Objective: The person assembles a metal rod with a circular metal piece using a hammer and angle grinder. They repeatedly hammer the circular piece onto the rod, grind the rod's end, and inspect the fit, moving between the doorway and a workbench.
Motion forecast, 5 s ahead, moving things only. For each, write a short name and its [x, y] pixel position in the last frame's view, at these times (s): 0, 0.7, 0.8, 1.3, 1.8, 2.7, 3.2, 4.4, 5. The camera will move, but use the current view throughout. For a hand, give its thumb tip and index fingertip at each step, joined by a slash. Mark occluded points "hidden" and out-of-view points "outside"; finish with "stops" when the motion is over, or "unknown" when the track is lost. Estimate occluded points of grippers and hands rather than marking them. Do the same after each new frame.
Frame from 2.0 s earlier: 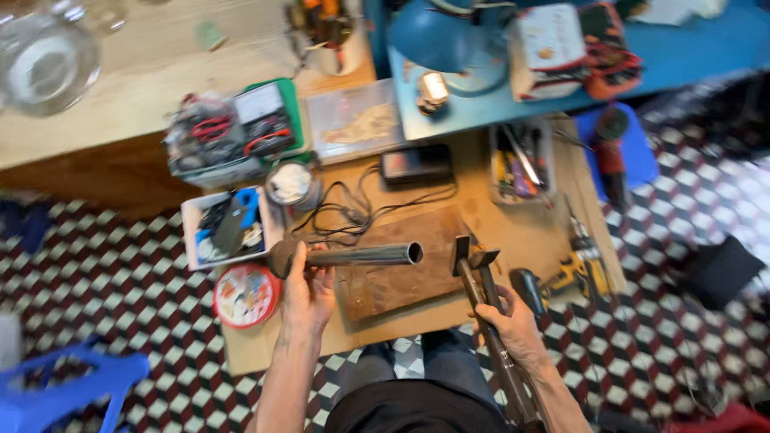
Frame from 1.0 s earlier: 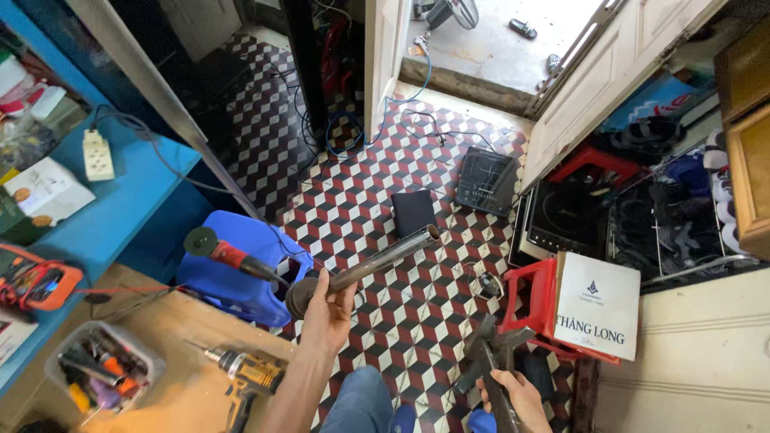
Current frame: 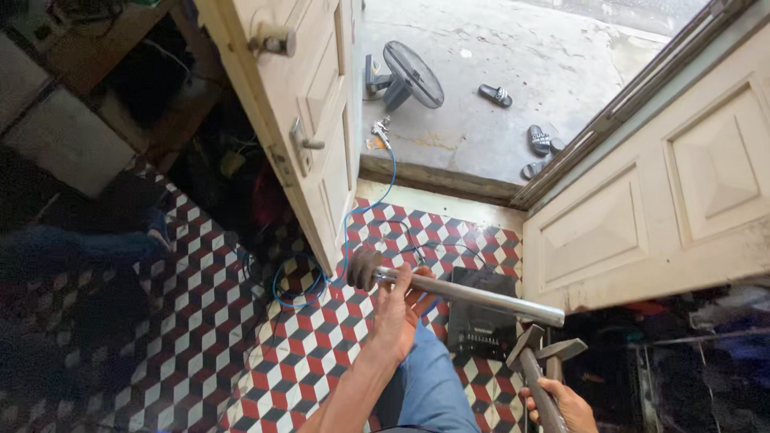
metal rod with rusty pulley: [451, 291] [481, 86] [488, 85] [487, 72] [466, 113] [470, 122] [473, 134] [493, 131] [493, 125]
large hammer with thick dark handle: [539, 391] [542, 214] [539, 191] [524, 142] [521, 143] [519, 152] [514, 152] [507, 117] [507, 125]
small hammer with thin brown handle: [555, 370] [553, 165] [550, 142] [538, 112] [516, 117] [502, 121] stops
left hand: [405, 268]/[410, 269] [497, 81]/[482, 77] [503, 73]/[488, 73] [497, 58]/[487, 68] [469, 109]/[466, 110] [478, 128]/[479, 125] [476, 139]/[476, 138] [490, 133]/[490, 123] [490, 129]/[492, 118]
right hand: [538, 372]/[522, 382] [538, 197]/[535, 207] [537, 176]/[534, 186] [518, 132]/[527, 138] [510, 142]/[512, 137] [519, 162]/[528, 155] [512, 159]/[517, 163] [507, 120]/[511, 121] [506, 128]/[511, 131]

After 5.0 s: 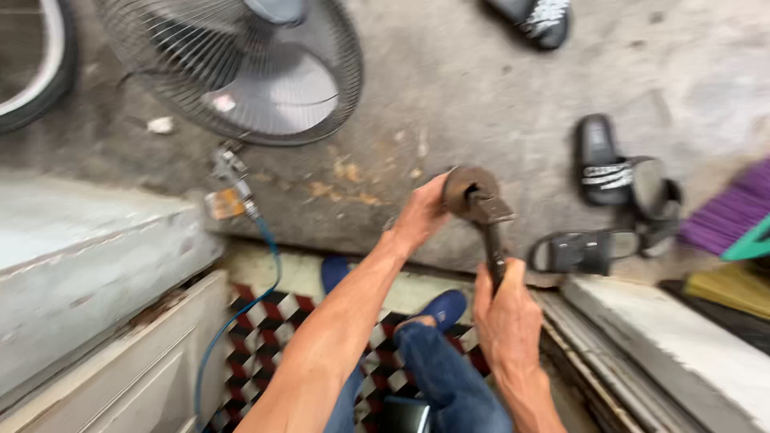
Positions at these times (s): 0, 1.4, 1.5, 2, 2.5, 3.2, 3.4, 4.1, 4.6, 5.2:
metal rod with rusty pulley: [464, 194] [471, 184] [467, 186] [471, 186] [478, 194] [466, 191] [474, 181] [408, 411] outside outside
large hammer with thick dark handle: [492, 243] [496, 228] [491, 227] [490, 226] [601, 277] [491, 233] [525, 250] outside outside outside
left hand: [457, 204]/[464, 173] [461, 191]/[469, 164] [461, 192]/[468, 167] [459, 194]/[468, 172] [460, 201]/[468, 174] [462, 203]/[473, 170] [464, 191]/[468, 163] [490, 319]/[452, 247] outside/[487, 330] [509, 405]/[512, 360]
right hand: [483, 271]/[499, 269] [486, 255]/[507, 248] [481, 255]/[499, 252] [489, 243]/[509, 240] [534, 270]/[544, 271] [485, 267]/[506, 269] [506, 287]/[520, 288] outside outside outside

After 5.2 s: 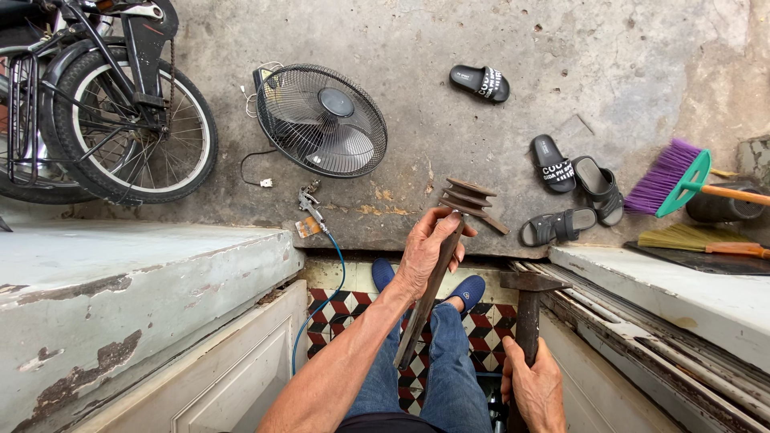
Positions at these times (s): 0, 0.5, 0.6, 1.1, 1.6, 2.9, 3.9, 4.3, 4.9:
metal rod with rusty pulley: [440, 265] [444, 270] [444, 270] [440, 270] [436, 269] [450, 235] [452, 228] stops
large hammer with thick dark handle: [527, 331] [528, 329] [527, 329] [519, 332] [515, 331] [479, 352] [471, 245] stops
left hand: [452, 216]/[460, 217] [455, 221]/[469, 210] [455, 221]/[470, 209] [457, 229]/[461, 211] [454, 228]/[456, 219] [449, 228]/[459, 228] [459, 237]/[459, 221] stops
right hand: [507, 339]/[511, 354] [508, 338]/[514, 354] [507, 338]/[513, 354] [500, 342]/[507, 357] [495, 340]/[501, 354] [462, 361]/[463, 371] [465, 258]/[476, 255] [468, 259]/[479, 259] [466, 265]/[477, 268]

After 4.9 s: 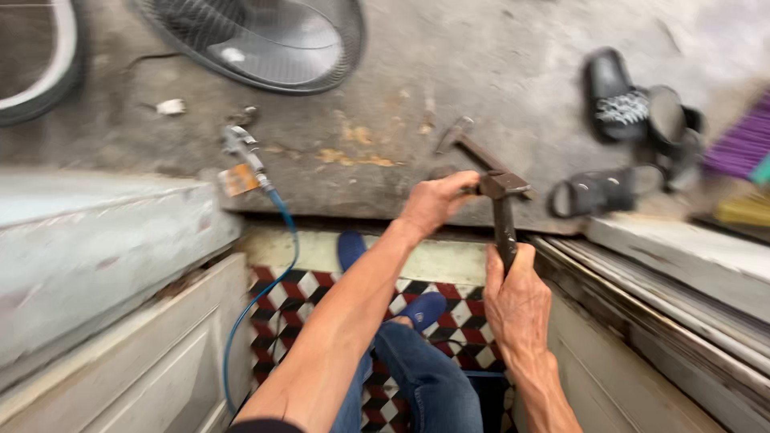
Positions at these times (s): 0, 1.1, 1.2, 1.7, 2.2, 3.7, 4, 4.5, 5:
large hammer with thick dark handle: [503, 223] [525, 260] [480, 242] [497, 234] [483, 245] outside outside outside outside
right hand: [487, 249]/[503, 254] [492, 266]/[509, 264] [478, 262]/[496, 263] [485, 272]/[503, 278] [480, 274]/[495, 277] outside outside outside outside

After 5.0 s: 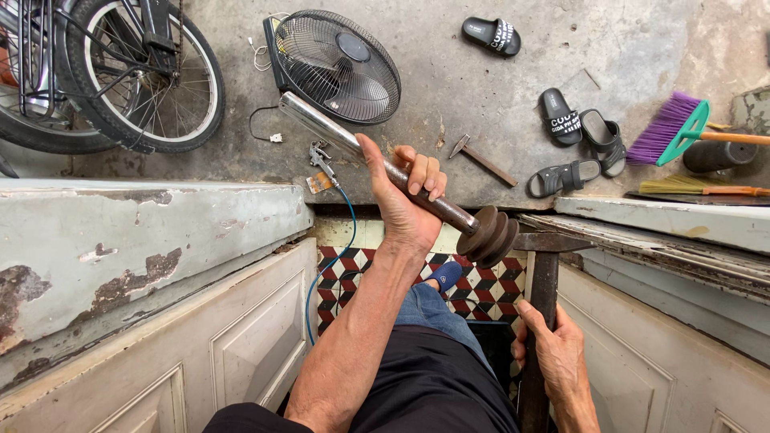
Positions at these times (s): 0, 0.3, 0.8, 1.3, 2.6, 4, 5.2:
metal rod with rusty pulley: [403, 180] [403, 187] [379, 168] [411, 184] [420, 83] [454, 177] [431, 155]
large hammer with thick dark handle: [541, 313] [542, 312] [531, 273] [554, 284] [581, 292] [528, 297] [511, 297]
left hand: [354, 144]/[407, 164] [352, 148]/[403, 166] [367, 134]/[389, 179] [359, 154]/[386, 155] [447, 45]/[445, 88] [425, 215]/[419, 198] [431, 155]/[425, 146]
right hand: [522, 302]/[525, 317] [522, 303]/[523, 317] [508, 280]/[504, 286] [528, 289]/[529, 288] [566, 279]/[564, 282] [514, 301]/[514, 306] [498, 303]/[504, 307]

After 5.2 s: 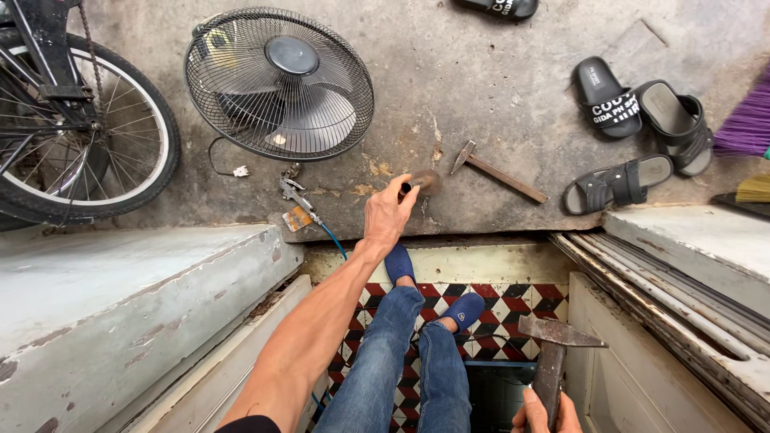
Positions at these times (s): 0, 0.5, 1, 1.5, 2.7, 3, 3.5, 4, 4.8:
metal rod with rusty pulley: [417, 185] [387, 145] [387, 145] [387, 145] [428, 259] [426, 245] [432, 253] [437, 240] [328, 244]
large hammer with thick dark handle: [547, 375] [536, 368] [542, 335] [509, 333] outside outside outside outside outside
left hand: [416, 187]/[408, 174] [380, 167]/[370, 131] [361, 245]/[354, 224] [391, 185]/[374, 155] [324, 197]/[365, 217] [345, 207]/[376, 225] [361, 198]/[384, 226] [376, 189]/[397, 215] [224, 167]/[304, 171]
right hand: [529, 387]/[538, 387] [520, 385]/[530, 383] [527, 352]/[538, 352] [497, 351]/[511, 345] outside outside outside outside outside

